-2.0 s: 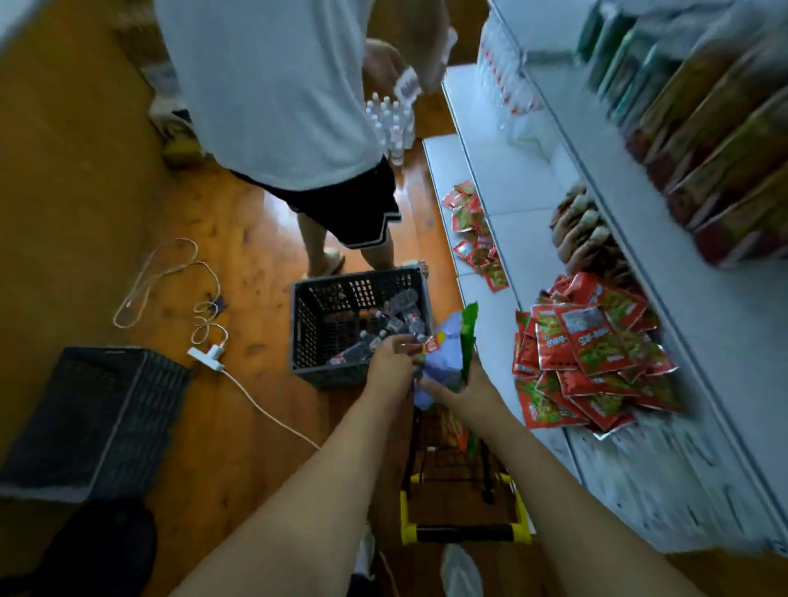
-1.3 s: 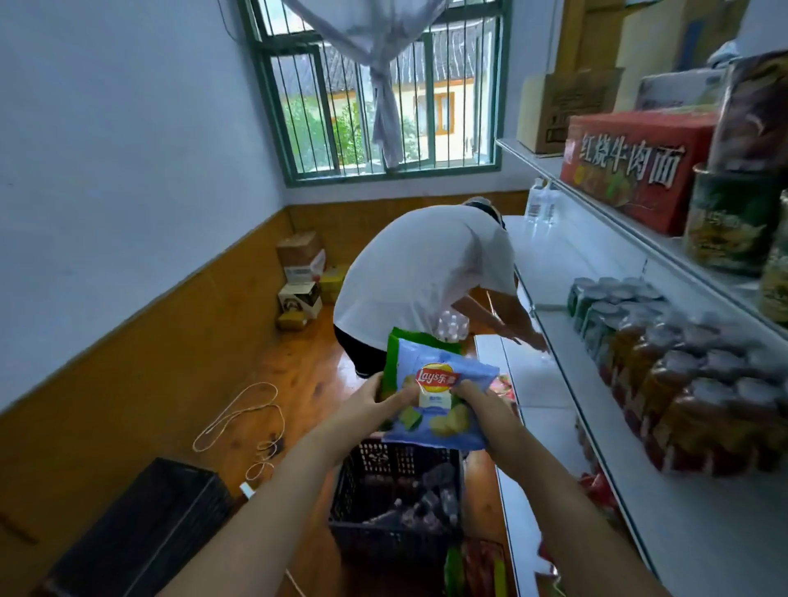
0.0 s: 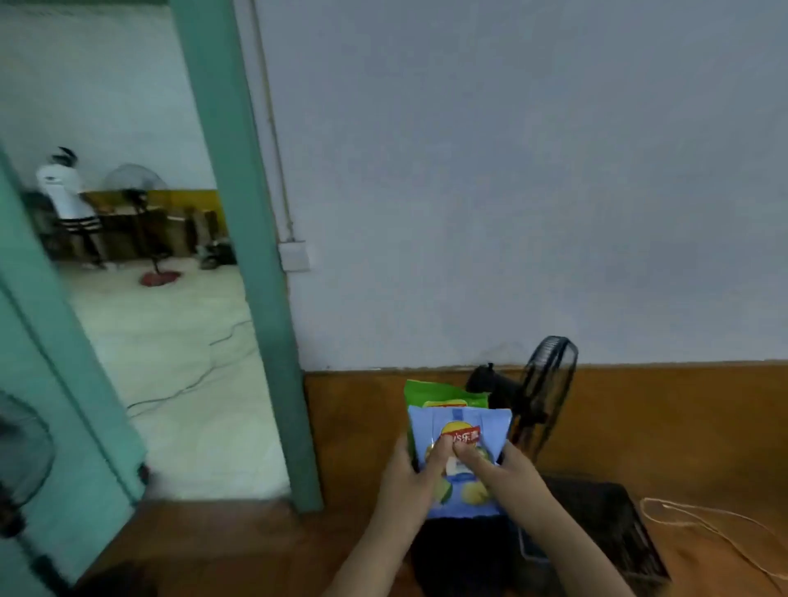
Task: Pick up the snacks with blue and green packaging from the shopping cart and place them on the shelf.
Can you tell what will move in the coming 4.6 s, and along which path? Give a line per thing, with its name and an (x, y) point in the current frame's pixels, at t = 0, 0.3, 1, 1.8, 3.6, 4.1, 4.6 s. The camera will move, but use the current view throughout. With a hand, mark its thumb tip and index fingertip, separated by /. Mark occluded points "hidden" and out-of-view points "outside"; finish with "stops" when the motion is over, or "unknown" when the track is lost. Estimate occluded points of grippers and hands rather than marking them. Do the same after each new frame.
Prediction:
blue and green chip bags: (456, 453) (282, 422) outside hidden hidden hidden hidden
left hand: (448, 436)/(436, 427) (278, 429)/(258, 427) outside unknown
right hand: (454, 446)/(453, 437) (275, 414)/(274, 415) outside unknown

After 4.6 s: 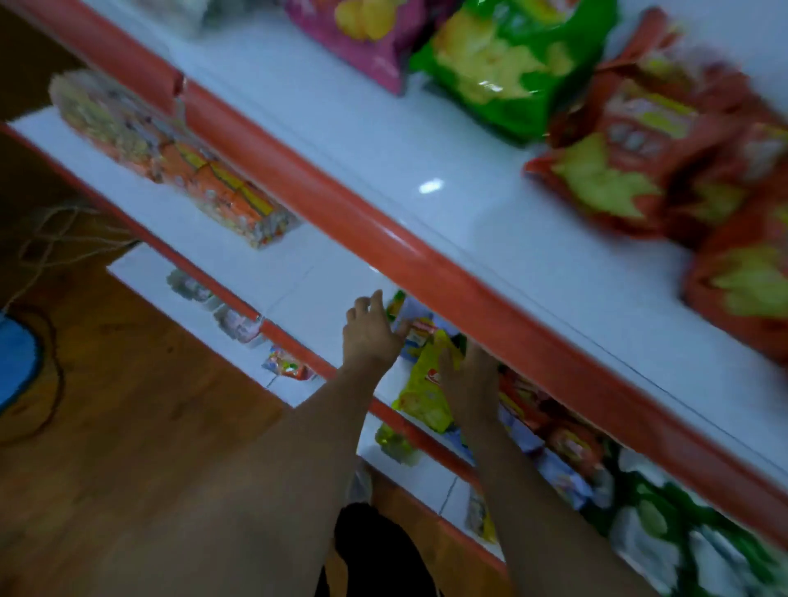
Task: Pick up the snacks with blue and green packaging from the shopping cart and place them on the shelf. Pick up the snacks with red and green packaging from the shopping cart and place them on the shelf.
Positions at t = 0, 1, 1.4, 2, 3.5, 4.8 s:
left hand: (406, 326)/(378, 305) outside unknown
right hand: (449, 351)/(461, 358) outside unknown

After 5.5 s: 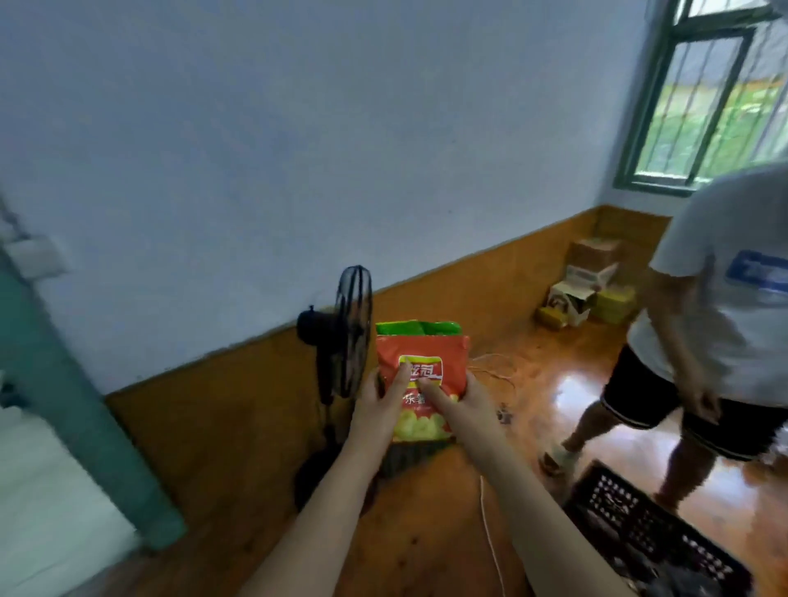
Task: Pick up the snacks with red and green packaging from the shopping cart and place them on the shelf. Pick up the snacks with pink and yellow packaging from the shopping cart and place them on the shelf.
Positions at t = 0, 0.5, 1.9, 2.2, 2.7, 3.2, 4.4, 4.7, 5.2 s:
red and green chip bags: (422, 382) (21, 478) hidden hidden hidden hidden hidden hidden hidden
left hand: (414, 358)/(404, 359) outside unknown
right hand: (420, 382)/(428, 371) outside/(5, 458) unknown

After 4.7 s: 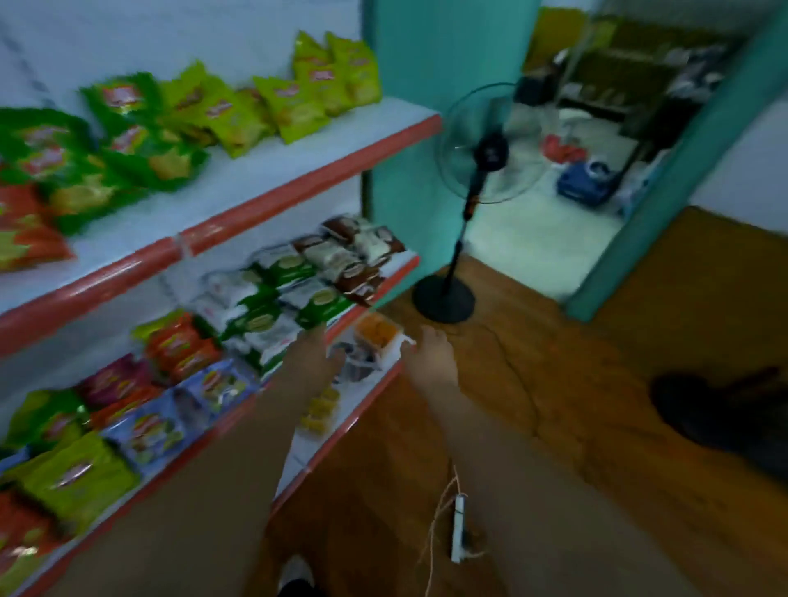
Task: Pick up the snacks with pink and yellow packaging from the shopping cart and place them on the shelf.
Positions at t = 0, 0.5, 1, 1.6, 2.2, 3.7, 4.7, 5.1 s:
left hand: (343, 351)/(322, 331) (651, 377)/(653, 347) outside outside outside outside outside outside
right hand: (405, 340)/(421, 330) (702, 411)/(727, 421) outside outside outside outside outside outside

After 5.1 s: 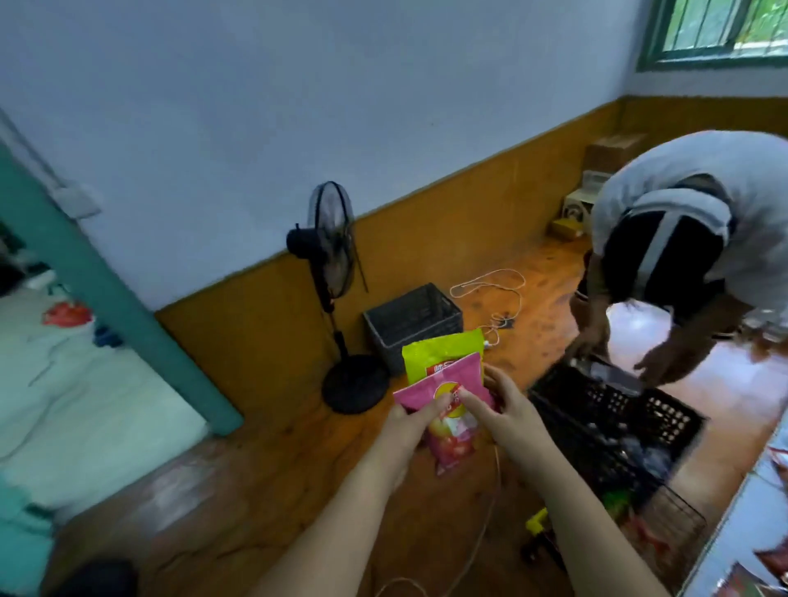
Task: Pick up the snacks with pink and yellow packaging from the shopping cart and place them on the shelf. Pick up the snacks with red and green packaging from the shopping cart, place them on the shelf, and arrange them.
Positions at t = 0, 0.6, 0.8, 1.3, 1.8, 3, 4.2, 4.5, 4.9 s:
pink and yellow chip bags: (443, 396) outside outside hidden hidden hidden hidden hidden hidden
left hand: (457, 398)/(446, 391) outside outside unknown
right hand: (456, 392)/(473, 364) outside outside unknown

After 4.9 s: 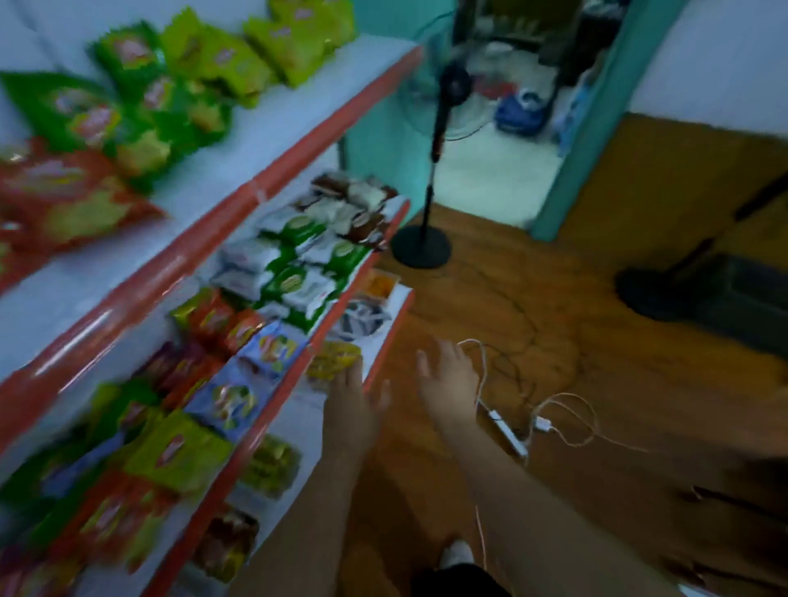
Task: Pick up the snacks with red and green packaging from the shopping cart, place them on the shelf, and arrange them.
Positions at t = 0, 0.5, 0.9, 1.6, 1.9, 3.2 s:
left hand: (389, 374)/(361, 362) (787, 365)/(767, 331) outside outside outside outside
right hand: (420, 352)/(432, 341) outside outside outside outside outside

